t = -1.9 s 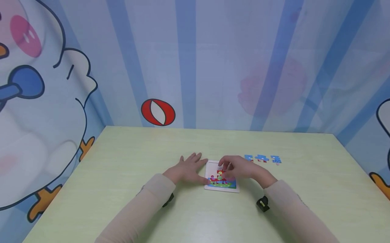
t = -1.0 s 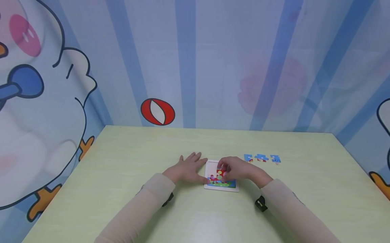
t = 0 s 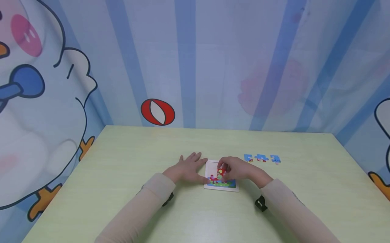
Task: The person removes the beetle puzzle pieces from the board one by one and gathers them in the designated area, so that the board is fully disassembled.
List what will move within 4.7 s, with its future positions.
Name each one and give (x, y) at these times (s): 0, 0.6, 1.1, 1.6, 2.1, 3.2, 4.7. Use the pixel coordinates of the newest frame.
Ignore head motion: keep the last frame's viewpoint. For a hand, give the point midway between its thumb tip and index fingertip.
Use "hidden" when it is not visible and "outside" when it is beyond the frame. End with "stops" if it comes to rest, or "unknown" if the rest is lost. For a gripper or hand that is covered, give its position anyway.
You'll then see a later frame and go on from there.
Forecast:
red and yellow puzzle piece: (221, 173) (222, 173) (229, 171) (251, 168) (265, 172) (266, 174) (266, 176)
right hand: (218, 170) (219, 167) (227, 162) (246, 161) (258, 164) (259, 166) (237, 159)

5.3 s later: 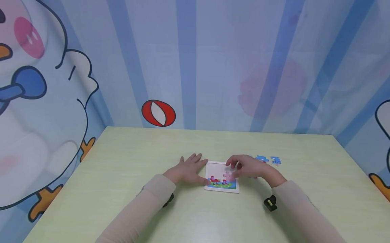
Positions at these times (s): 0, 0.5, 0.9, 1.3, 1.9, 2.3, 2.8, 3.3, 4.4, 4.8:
pink puzzle piece: (229, 177) (229, 177) (228, 175) (229, 176) (229, 175) (229, 175) (241, 171) (263, 170) (280, 175) (281, 175)
right hand: (225, 167) (224, 171) (224, 172) (224, 173) (225, 169) (227, 168) (238, 164) (258, 163) (274, 169) (273, 169)

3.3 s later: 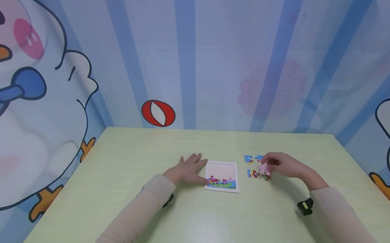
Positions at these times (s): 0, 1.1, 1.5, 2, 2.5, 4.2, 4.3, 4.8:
pink puzzle piece: (263, 169) (280, 175) stops
right hand: (258, 163) (274, 169) (273, 169) (273, 167) (259, 158) (209, 177) stops

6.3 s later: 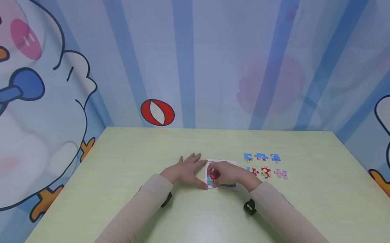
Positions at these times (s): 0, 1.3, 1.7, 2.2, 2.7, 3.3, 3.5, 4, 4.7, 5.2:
blue, green and red corner puzzle piece: (212, 179) (213, 177) (228, 177) (250, 183) (254, 187) stops
right hand: (209, 176) (210, 173) (226, 172) (245, 176) (248, 181) (248, 182) (248, 181) (235, 172) (218, 176) (218, 178)

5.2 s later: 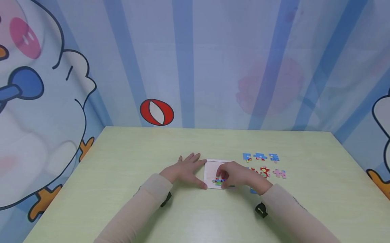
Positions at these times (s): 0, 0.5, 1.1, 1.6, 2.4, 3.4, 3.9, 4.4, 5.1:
green and purple edge puzzle piece: (219, 182) (219, 181) (219, 181) (225, 180) (263, 182) (269, 190) stops
right hand: (217, 178) (217, 177) (216, 175) (222, 171) (257, 175) (262, 182) (262, 182) (253, 172) (229, 171)

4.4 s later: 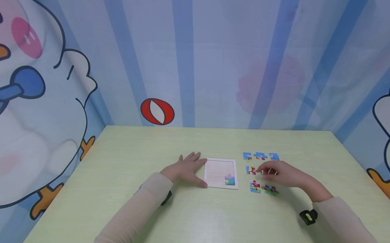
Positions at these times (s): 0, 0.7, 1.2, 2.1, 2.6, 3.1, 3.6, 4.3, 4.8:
blue, green and pink corner puzzle piece: (230, 180) (230, 180) (230, 180) (229, 181) (229, 181) (230, 181) (239, 180) (281, 188) hidden
right hand: (253, 172) (229, 170) (223, 174) (225, 177) (225, 177) (226, 174) (236, 172) (271, 181) unknown

